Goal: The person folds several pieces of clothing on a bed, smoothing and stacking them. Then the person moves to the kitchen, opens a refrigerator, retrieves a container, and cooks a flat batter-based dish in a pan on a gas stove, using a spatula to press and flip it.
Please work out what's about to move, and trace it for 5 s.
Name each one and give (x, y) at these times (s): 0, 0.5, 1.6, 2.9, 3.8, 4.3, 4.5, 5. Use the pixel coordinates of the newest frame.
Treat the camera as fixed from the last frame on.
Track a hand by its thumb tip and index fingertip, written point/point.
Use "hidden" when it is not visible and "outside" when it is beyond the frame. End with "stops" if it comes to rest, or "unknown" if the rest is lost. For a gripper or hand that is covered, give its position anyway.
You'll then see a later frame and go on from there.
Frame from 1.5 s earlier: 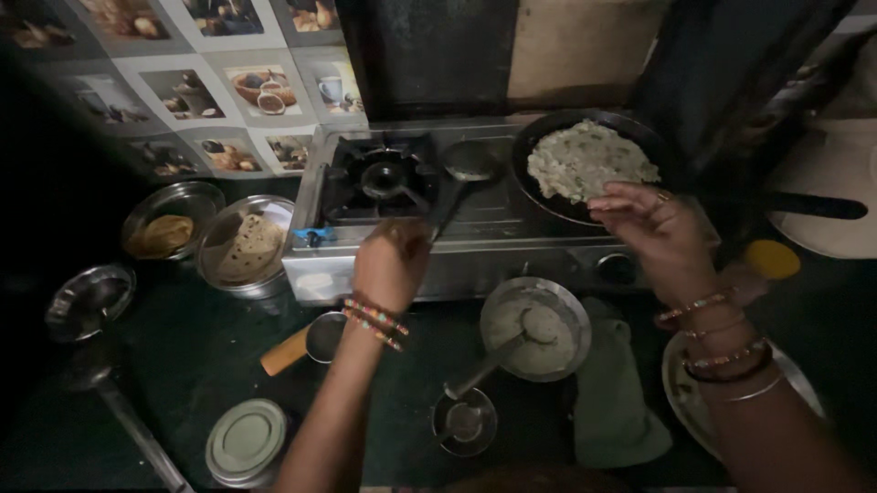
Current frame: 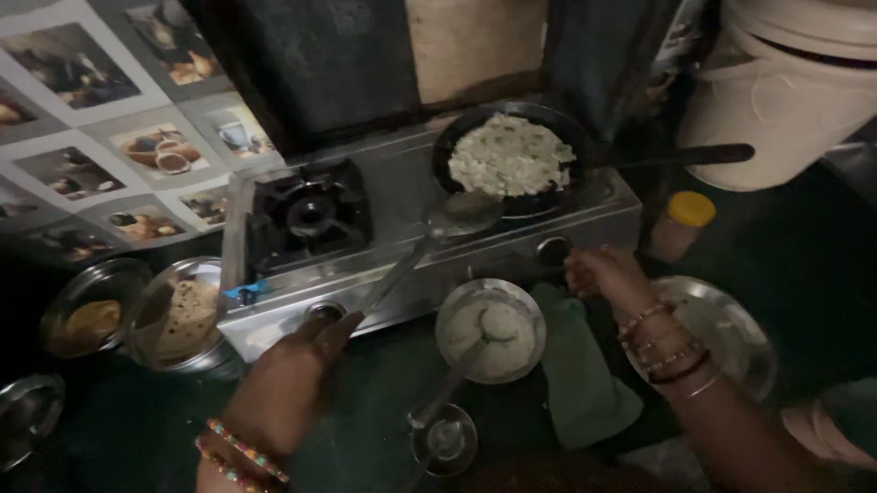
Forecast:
metal slotted spatula: (408, 260) (416, 262) (502, 245) (534, 252) (479, 217) (469, 217) (459, 215) (467, 218)
left hand: (318, 383)/(362, 311) (320, 372)/(369, 306) (456, 361)/(465, 291) (492, 359)/(501, 315) (448, 341)/(456, 290) (437, 328)/(442, 274) (428, 328)/(435, 274) (431, 337)/(440, 279)
right hand: (580, 251)/(571, 262) (565, 262)/(552, 282) (554, 265)/(553, 277) (554, 265)/(551, 283) (569, 157)/(556, 148) (568, 156)/(565, 144) (570, 153)/(562, 135) (547, 191)/(547, 166)

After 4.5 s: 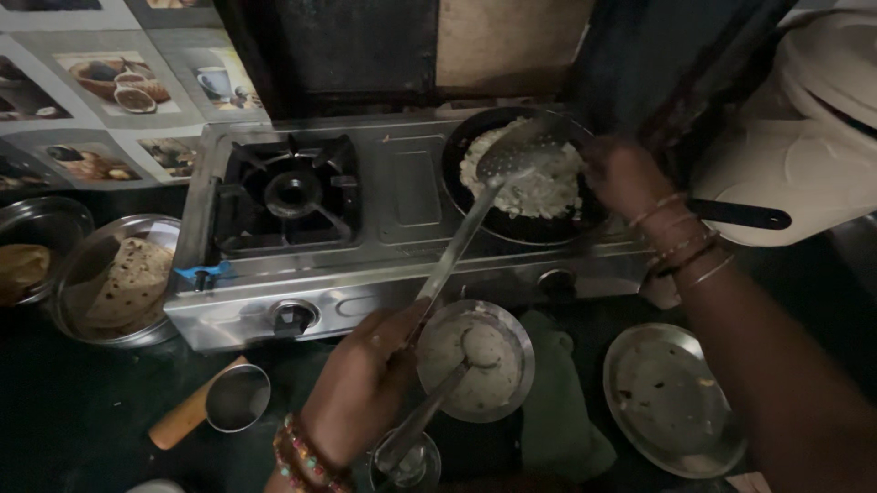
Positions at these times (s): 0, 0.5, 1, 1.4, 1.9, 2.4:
metal slotted spatula: (465, 234) (473, 240) (447, 249) (454, 240) (350, 232) (400, 239)
left hand: (408, 359)/(426, 298) (410, 369)/(431, 304) (396, 378)/(412, 311) (400, 366)/(414, 311) (266, 329)/(306, 270) (294, 319)/(347, 273)
right hand: (587, 174)/(581, 153) (555, 211)/(558, 182) (602, 162)/(597, 153) (571, 177)/(564, 170) (587, 175)/(584, 156) (596, 190)/(595, 170)

